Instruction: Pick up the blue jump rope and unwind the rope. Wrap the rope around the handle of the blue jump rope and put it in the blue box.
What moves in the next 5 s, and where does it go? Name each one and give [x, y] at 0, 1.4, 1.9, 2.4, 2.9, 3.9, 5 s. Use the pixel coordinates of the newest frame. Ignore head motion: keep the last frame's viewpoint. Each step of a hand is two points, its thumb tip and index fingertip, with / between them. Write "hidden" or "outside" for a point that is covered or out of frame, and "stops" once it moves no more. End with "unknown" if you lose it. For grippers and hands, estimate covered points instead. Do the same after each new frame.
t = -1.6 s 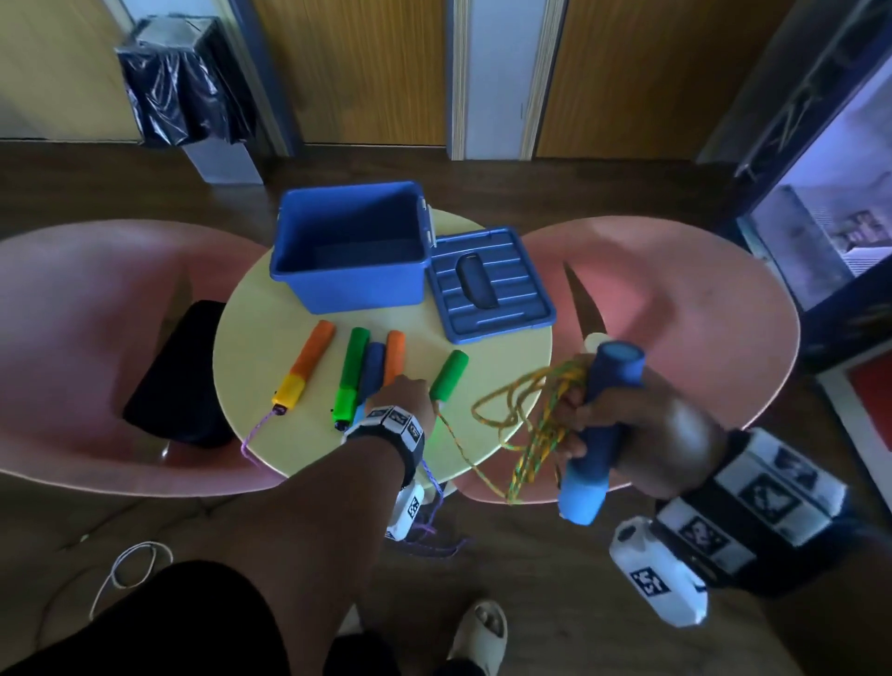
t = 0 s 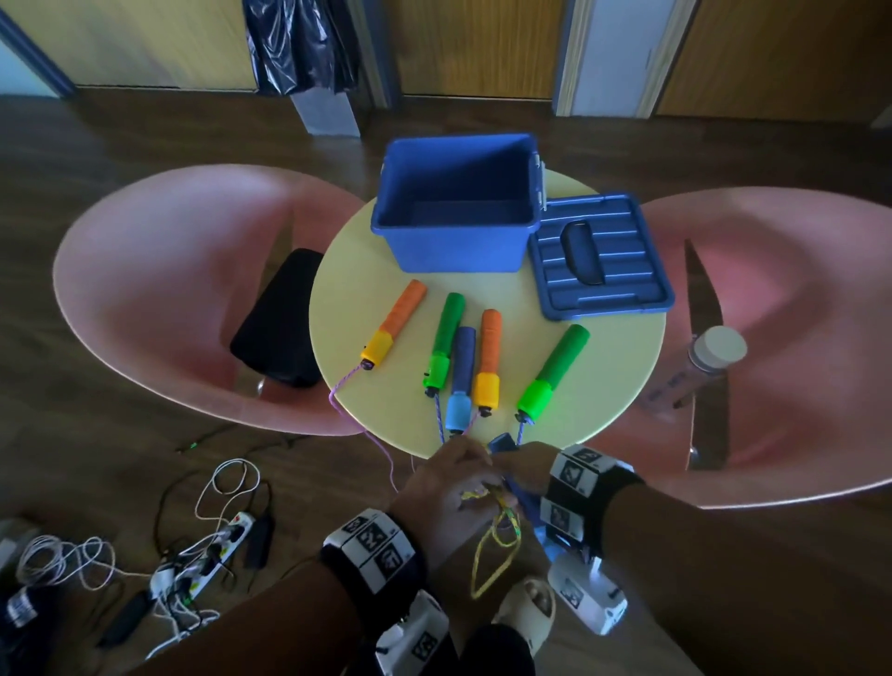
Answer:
blue jump rope with yellow cord: [519, 505] [486, 479] [535, 486] [504, 482] [494, 510] [217, 453] [141, 313]
left hand: [506, 499]/[509, 488] [442, 388]/[433, 397] [445, 396]/[431, 401] [498, 454]/[487, 454] [470, 503]/[481, 454] [196, 472]/[270, 404] [122, 268]/[120, 277]
right hand: [490, 470]/[501, 482] [492, 511]/[502, 512] [532, 504]/[559, 518] [501, 510]/[520, 512] [484, 497]/[494, 507] [264, 456]/[251, 363] [165, 338]/[184, 298]

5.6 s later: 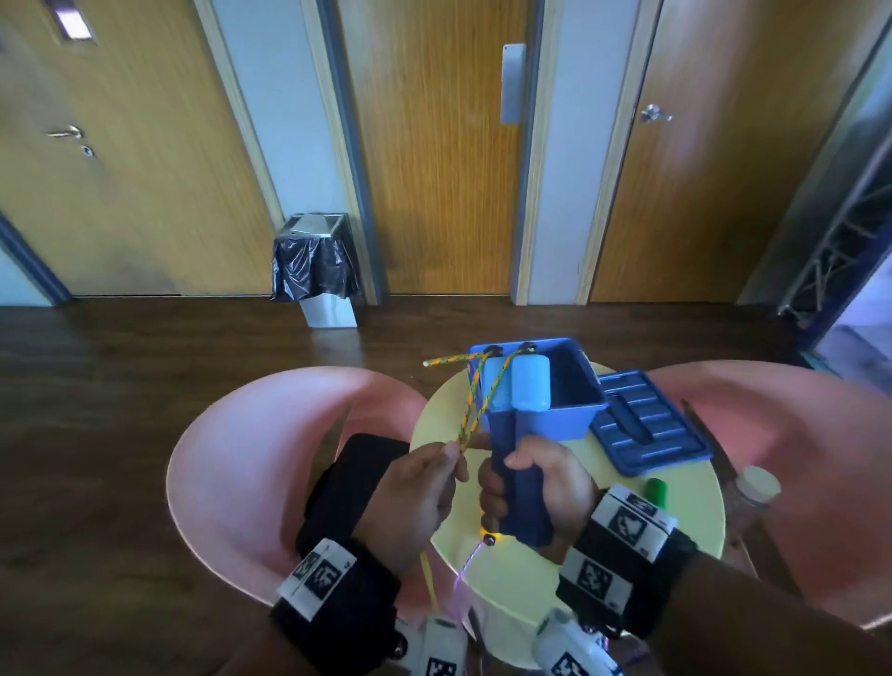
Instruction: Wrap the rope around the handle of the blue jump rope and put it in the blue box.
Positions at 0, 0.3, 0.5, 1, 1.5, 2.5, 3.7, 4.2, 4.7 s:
blue jump rope with yellow cord: [516, 432] [535, 422] [522, 415] [501, 429] [464, 539] [434, 401] [448, 499] [465, 519] [547, 517]
left hand: [462, 440]/[459, 480] [480, 441]/[473, 482] [467, 467]/[462, 494] [472, 492]/[442, 496] [446, 479]/[431, 479] [440, 447]/[454, 462] [436, 471]/[415, 487] [442, 492]/[430, 529] [539, 486]/[518, 497]
right hand: [502, 465]/[471, 456] [532, 451]/[491, 438] [511, 457]/[516, 451] [519, 439]/[520, 418] [501, 532]/[485, 507] [433, 425]/[451, 395] [497, 486]/[474, 458] [526, 489]/[505, 473] [597, 492]/[567, 474]

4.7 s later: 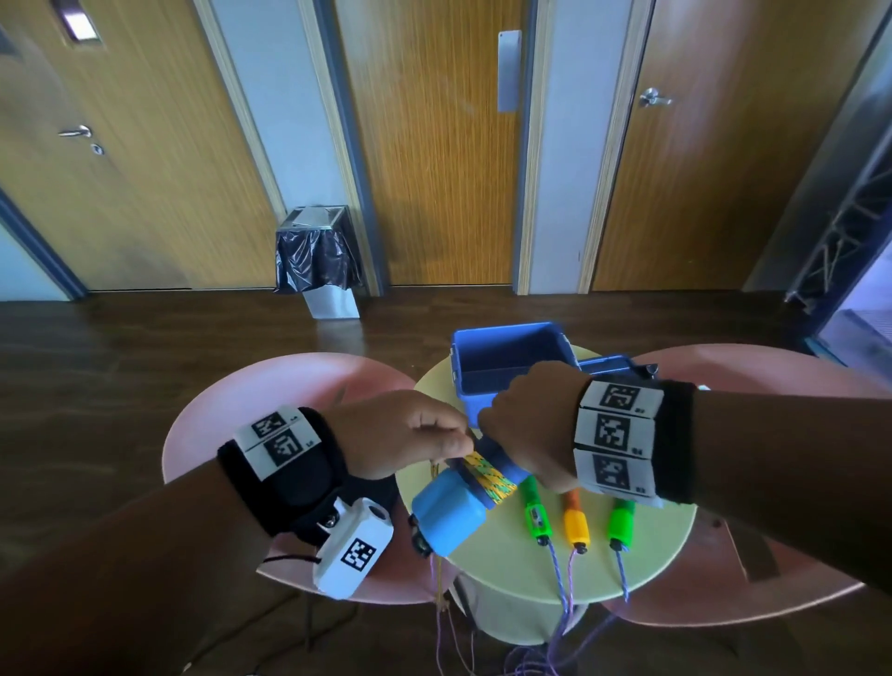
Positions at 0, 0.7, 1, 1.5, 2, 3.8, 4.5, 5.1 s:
blue jump rope with yellow cord: [485, 477] [668, 427] [652, 393] [484, 325] [421, 336] [407, 346] [395, 333] [432, 305]
left hand: [471, 445]/[460, 460] [654, 377]/[635, 405] [627, 357]/[601, 383] [492, 344]/[513, 356] [433, 386]/[428, 408] [398, 328]/[411, 332] [401, 339]/[410, 401] [428, 365]/[445, 382]
right hand: [536, 456]/[511, 440] [693, 411]/[664, 386] [695, 395]/[686, 358] [517, 337]/[520, 304] [465, 337]/[460, 331] [425, 360]/[426, 324] [416, 364]/[430, 321] [466, 305]/[461, 331]

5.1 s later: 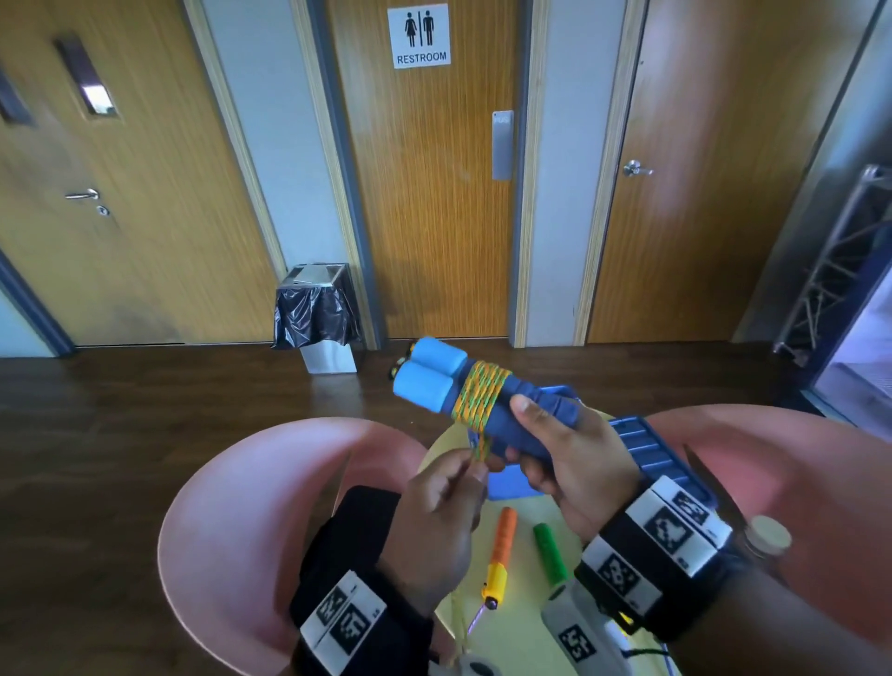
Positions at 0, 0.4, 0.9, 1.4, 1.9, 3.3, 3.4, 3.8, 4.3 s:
blue jump rope with yellow cord: [481, 396] [497, 430] [501, 525] [514, 523] [485, 447] [521, 498] [524, 499] [537, 475] [533, 511]
left hand: [482, 463]/[498, 480] [498, 495]/[483, 509] [493, 482]/[495, 485] [487, 456]/[492, 470] [497, 436]/[524, 431] [524, 460]/[518, 463] stops
right hand: [516, 396]/[509, 421] [514, 445]/[549, 427] [511, 487]/[541, 477] [524, 474]/[545, 468] [528, 400]/[537, 429] [517, 450]/[556, 453] [519, 447]/[559, 458] [537, 428]/[577, 438] [528, 458]/[565, 464]

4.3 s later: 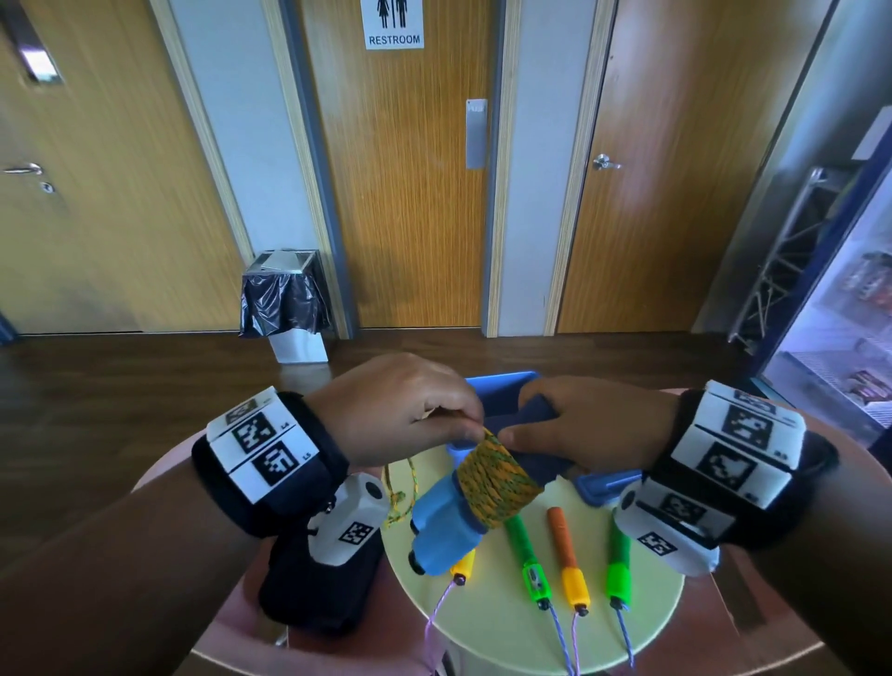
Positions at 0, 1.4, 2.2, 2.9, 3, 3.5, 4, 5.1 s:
blue jump rope with yellow cord: [495, 481] [423, 402] [478, 437] [515, 496] [517, 504] [506, 499] [451, 382] [497, 414]
left hand: [487, 426]/[480, 431] [449, 442]/[469, 452] [470, 457]/[473, 441] [457, 416]/[462, 425] [464, 415]/[467, 428] [464, 413]/[469, 426] [501, 431]/[494, 453] [507, 445]/[470, 458]
right hand: [491, 432]/[527, 437] [473, 399]/[486, 426] [489, 422]/[524, 424] [538, 449]/[544, 451] [531, 470]/[545, 461] [529, 439]/[515, 455] [519, 388]/[498, 401] [511, 417]/[541, 407]

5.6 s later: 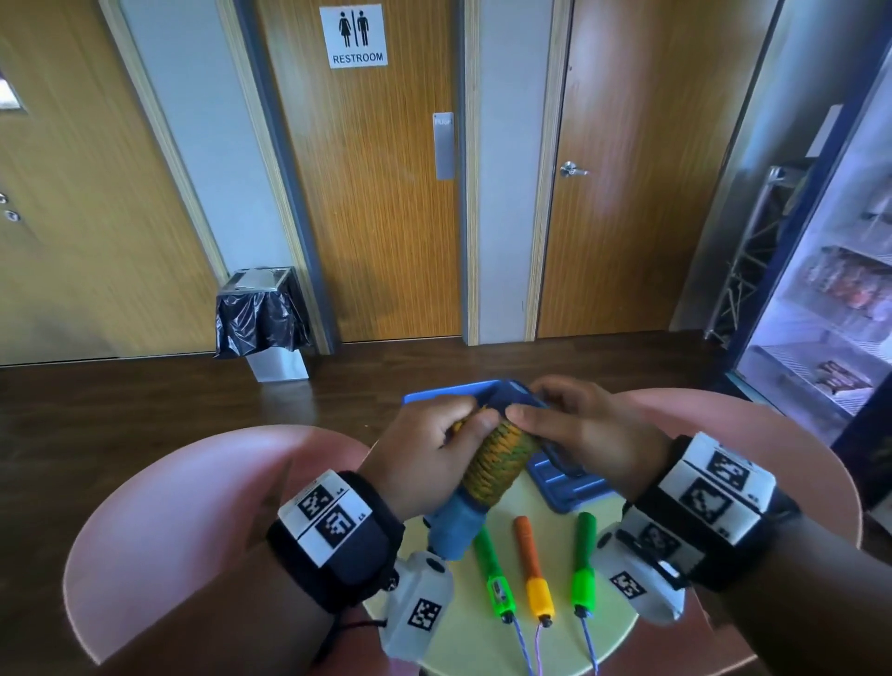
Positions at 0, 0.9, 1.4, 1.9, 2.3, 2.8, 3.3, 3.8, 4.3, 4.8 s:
blue jump rope with yellow cord: [493, 464] [763, 402] [825, 439] [808, 455] [788, 458] [813, 451] [791, 457] [786, 461] [788, 457] [777, 458]
left hand: [493, 412]/[468, 442] [730, 389]/[694, 423] [776, 409]/[725, 467] [764, 407]/[743, 453] [764, 411]/[727, 443] [779, 409]/[752, 412] [758, 412]/[754, 415] [779, 424]/[753, 408] [773, 429]/[747, 412] [679, 409]/[687, 425]
right hand: [503, 414]/[520, 422] [728, 416]/[730, 374] [826, 431]/[790, 417] [810, 412]/[752, 418] [762, 398]/[736, 428] [783, 388]/[768, 407] [755, 409]/[748, 424] [742, 405]/[729, 422] [757, 391]/[738, 416] [768, 393]/[738, 427]

